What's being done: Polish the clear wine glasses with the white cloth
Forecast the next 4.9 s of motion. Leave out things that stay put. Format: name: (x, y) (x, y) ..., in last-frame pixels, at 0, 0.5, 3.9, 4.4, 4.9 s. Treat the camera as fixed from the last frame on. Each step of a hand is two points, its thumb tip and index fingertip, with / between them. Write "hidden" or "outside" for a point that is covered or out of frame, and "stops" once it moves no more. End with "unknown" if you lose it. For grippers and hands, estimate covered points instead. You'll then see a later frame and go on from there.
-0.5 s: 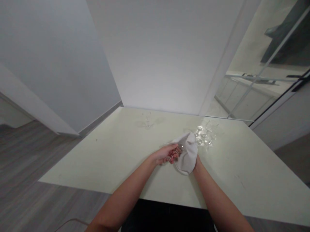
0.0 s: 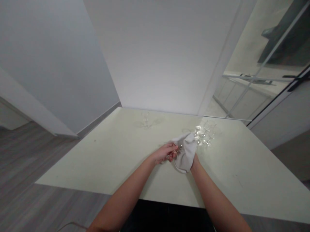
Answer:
white cloth: (185, 153) (185, 153) (186, 153) (183, 159) (182, 163)
left hand: (180, 147)/(177, 151) (180, 150)/(176, 151) (180, 147)/(179, 152) (172, 143)/(167, 149) (170, 142)/(165, 148)

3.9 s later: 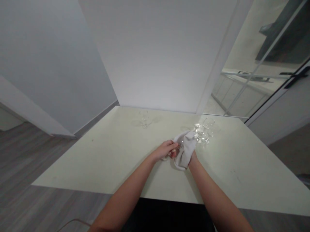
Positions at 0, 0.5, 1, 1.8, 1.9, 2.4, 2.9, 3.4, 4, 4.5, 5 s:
white cloth: (186, 151) (182, 157) (182, 161) (181, 162) stops
clear wine glass: (178, 146) (173, 149) stops
left hand: (179, 145)/(178, 150) (171, 141)/(166, 147) (169, 140)/(164, 146) stops
right hand: (183, 140)/(179, 146) (178, 144)/(176, 145) (175, 150)/(174, 149) stops

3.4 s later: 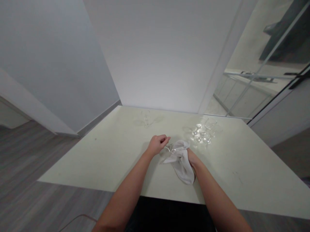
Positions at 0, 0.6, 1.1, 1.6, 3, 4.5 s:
white cloth: (182, 162) (181, 163) (181, 163) (181, 163) (182, 163) (183, 153)
clear wine glass: (172, 150) (172, 150) (172, 150) (172, 150) (172, 150) (177, 144)
left hand: (170, 138)/(166, 145) (170, 138)/(167, 145) (170, 139)/(166, 145) (170, 139)/(166, 145) (170, 139)/(166, 145) (177, 145)/(178, 146)
right hand: (176, 148)/(174, 150) (176, 149)/(175, 151) (176, 149)/(175, 151) (176, 149)/(175, 150) (176, 149)/(175, 151) (178, 143)/(178, 141)

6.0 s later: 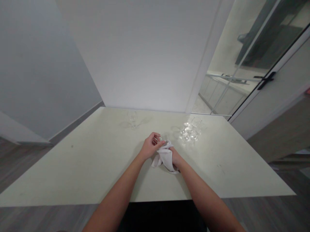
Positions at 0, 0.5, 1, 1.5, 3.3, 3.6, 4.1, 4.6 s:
clear wine glass: (163, 141) (163, 141) (163, 141) (162, 142) (162, 141) (156, 138) (155, 135) (156, 134)
left hand: (165, 142)/(161, 137) (165, 142)/(161, 138) (166, 143)/(161, 138) (165, 143)/(161, 138) (162, 143)/(161, 133) (156, 136)/(152, 129) (153, 134)/(149, 127) (159, 140)/(154, 128)
right hand: (159, 151)/(156, 146) (159, 151)/(157, 147) (158, 150)/(159, 148) (159, 150)/(158, 147) (159, 151)/(158, 150) (162, 147)/(158, 142) (164, 143)/(163, 141) (162, 145)/(162, 141)

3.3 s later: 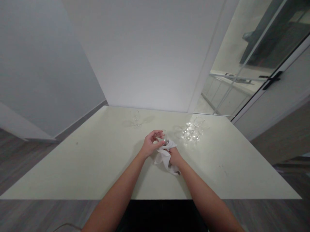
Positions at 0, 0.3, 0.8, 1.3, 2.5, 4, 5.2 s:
clear wine glass: (164, 140) (158, 137) (156, 134) stops
left hand: (164, 142)/(163, 132) (158, 135)/(154, 129) (155, 133)/(151, 126) (161, 139)/(156, 127) (157, 135)/(153, 126) stops
right hand: (161, 150)/(160, 149) (164, 146)/(160, 142) (166, 142)/(165, 140) (164, 144)/(164, 141) (165, 143)/(164, 143) stops

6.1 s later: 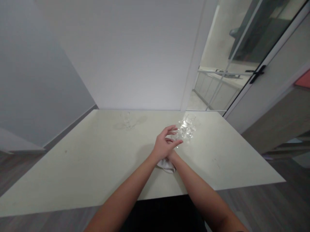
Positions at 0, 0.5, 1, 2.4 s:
white cloth: (165, 166) (156, 153) (156, 153) (158, 156)
clear wine glass: (178, 136) (199, 139) (199, 140) (199, 157)
left hand: (181, 142)/(174, 126) (205, 144)/(199, 133) (205, 144)/(199, 133) (209, 162)/(198, 152)
right hand: (155, 141)/(154, 139) (155, 144)/(157, 145) (155, 144)/(157, 145) (155, 144)/(155, 146)

